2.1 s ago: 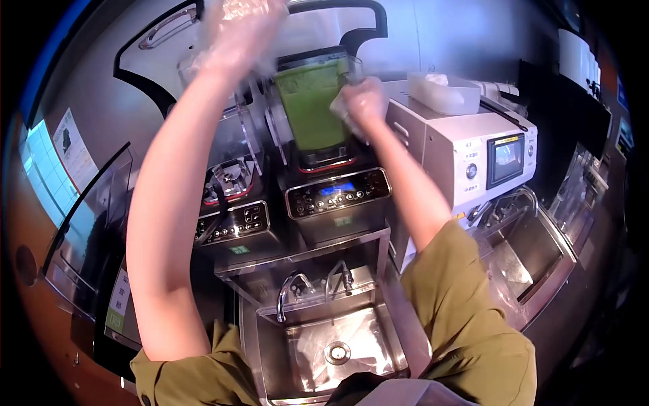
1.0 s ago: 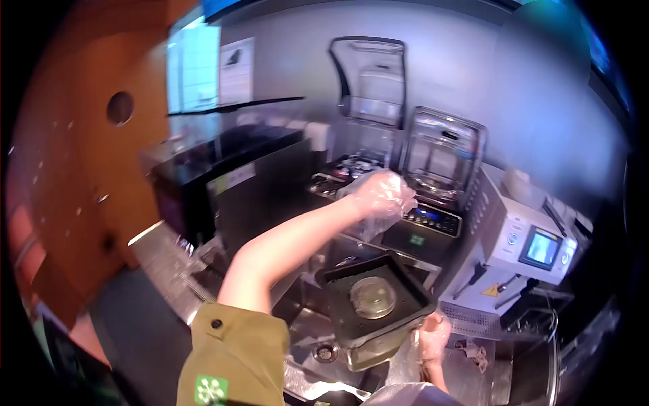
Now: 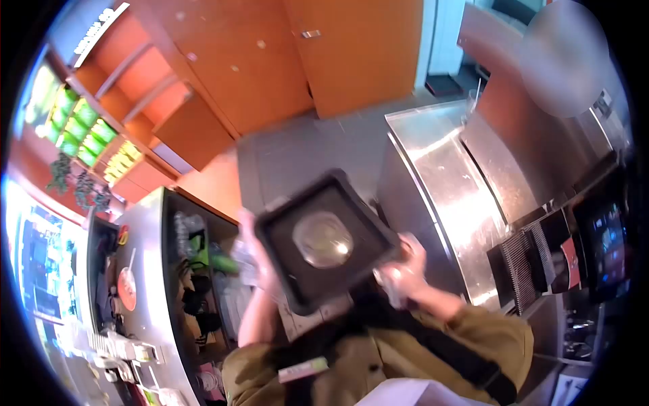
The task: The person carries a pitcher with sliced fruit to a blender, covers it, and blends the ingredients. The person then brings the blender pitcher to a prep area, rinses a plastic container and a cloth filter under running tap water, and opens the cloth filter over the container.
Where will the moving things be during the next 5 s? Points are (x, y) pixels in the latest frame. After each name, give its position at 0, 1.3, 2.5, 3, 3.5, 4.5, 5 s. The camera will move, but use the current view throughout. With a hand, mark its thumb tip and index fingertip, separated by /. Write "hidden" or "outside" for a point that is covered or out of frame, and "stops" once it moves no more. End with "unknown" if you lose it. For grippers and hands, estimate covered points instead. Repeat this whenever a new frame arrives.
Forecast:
blender pitcher of green juice with black lid: (327, 246) (426, 15) (581, 100) (617, 160) hidden hidden hidden
left hand: (240, 211)/(282, 201) (421, 1)/(428, 9) (588, 95)/(588, 99) (622, 155)/(623, 158) unknown
right hand: (378, 265)/(386, 239) (434, 23)/(438, 25) (578, 96)/(580, 99) (617, 160)/(617, 161) unknown

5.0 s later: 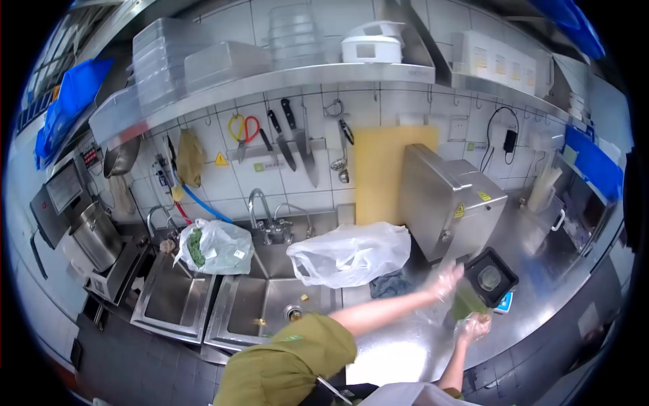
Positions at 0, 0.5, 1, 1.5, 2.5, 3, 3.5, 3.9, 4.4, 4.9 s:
clear rectangular plastic container: (227, 65) (233, 59) (80, 178) (261, 298) (280, 290) (275, 292) (268, 286) (266, 289) (285, 287) (283, 292)
left hand: (458, 268)/(455, 260) (198, 90)/(202, 82) (89, 200)/(87, 177) (227, 289)/(225, 286) (265, 316)/(263, 318) (268, 320)/(268, 322) (261, 308)/(261, 310) (260, 316)/(260, 318) (254, 308)/(256, 309) (257, 275)/(265, 277)
right hand: (479, 313)/(479, 319) (431, 343)/(445, 333) (320, 305)/(322, 296) (314, 311)/(318, 306) (287, 231)/(290, 228) (288, 240)/(292, 241) (285, 230)/(290, 231) (287, 226)/(288, 226) (295, 254)/(304, 253) (265, 293)/(267, 291)

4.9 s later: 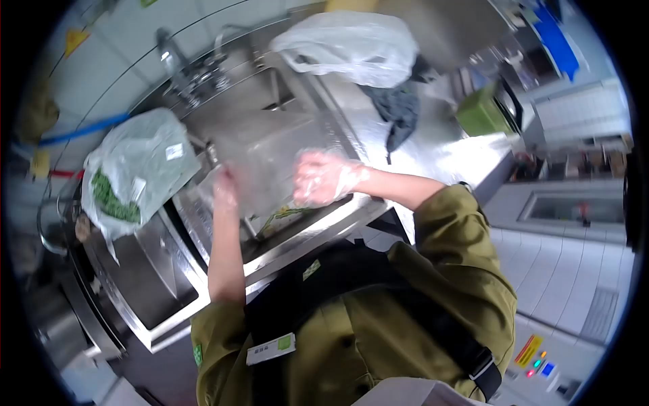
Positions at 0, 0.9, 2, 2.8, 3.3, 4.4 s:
clear rectangular plastic container: (272, 162) (451, 182) (439, 161) stops
tan cloth filter bag: (37, 112) (37, 112) hidden (242, 136) (245, 123) (249, 168)
left hand: (224, 164)/(235, 159) (350, 130)/(349, 120) unknown
right hand: (304, 197)/(309, 194) (478, 226)/(477, 230) (253, 80)/(254, 73) (270, 92)/(267, 87) (250, 68)/(260, 61) (248, 156)/(244, 155)

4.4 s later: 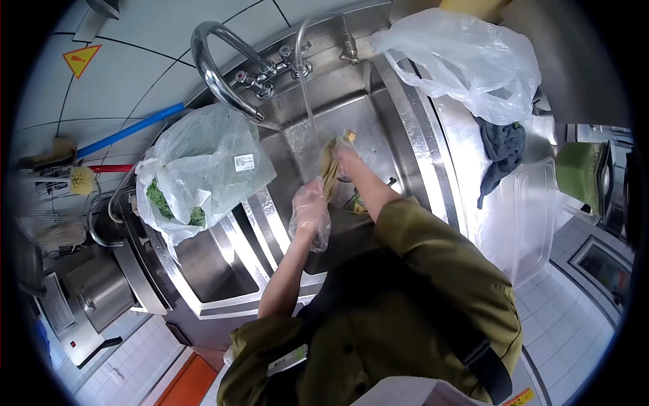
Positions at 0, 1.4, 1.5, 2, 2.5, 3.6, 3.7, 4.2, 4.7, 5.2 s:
tan cloth filter bag: (329, 167) (327, 157) (330, 162) (332, 169) (331, 171) (334, 156) (338, 143) (342, 150) (316, 149) (329, 154)
left hand: (315, 181)/(316, 183) (314, 152)/(324, 149) (322, 154)/(328, 152) (324, 160)/(331, 160) (319, 164)/(325, 162) (327, 154)/(328, 153) (328, 155)/(329, 157) (321, 147)/(315, 141) (313, 158)/(305, 155) (305, 138)/(297, 143)
right hand: (329, 148)/(324, 145) (316, 154)/(317, 152) (313, 160)/(316, 160) (318, 163)/(326, 166) (319, 167)/(322, 167) (321, 153)/(327, 154) (324, 152)/(327, 152) (354, 140)/(353, 146) (328, 158)/(324, 146) (343, 150)/(341, 145)

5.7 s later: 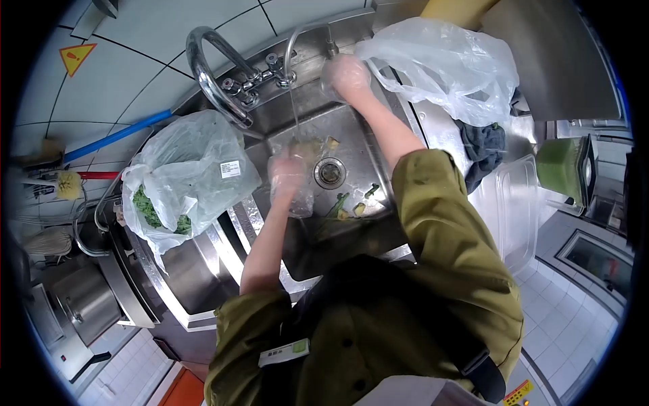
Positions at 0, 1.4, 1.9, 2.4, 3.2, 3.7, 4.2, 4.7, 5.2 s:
tan cloth filter bag: (307, 154) hidden (337, 190) (360, 199) (406, 219) (548, 278) (532, 269) (538, 270) (545, 270)
left hand: (300, 152)/(294, 152) (301, 159)/(303, 130) (311, 160)/(329, 157) (341, 144)/(338, 126) (352, 179)/(347, 156) (552, 256)/(552, 238) (529, 243)/(535, 233) (532, 260)/(539, 248) (535, 274)/(531, 268)
right hand: (326, 72)/(335, 71) (300, 139)/(305, 129) (335, 159)/(326, 154) (336, 117)/(339, 97) (460, 225)/(448, 211) (566, 271)/(556, 256) (545, 260)/(549, 254) (543, 264)/(542, 259) (557, 253)/(556, 251)

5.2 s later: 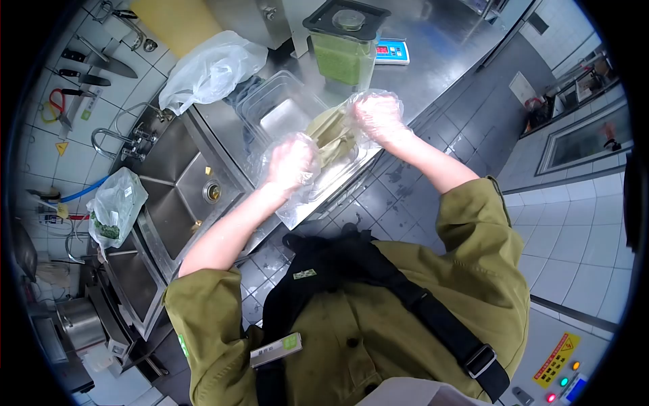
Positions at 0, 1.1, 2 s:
tan cloth filter bag: (333, 137) (332, 152) (322, 151)
left hand: (315, 151)/(308, 149) (305, 194)/(319, 178) (282, 165)/(294, 155)
right hand: (364, 112)/(366, 112) (357, 131)/(352, 128) (360, 59)/(366, 60)

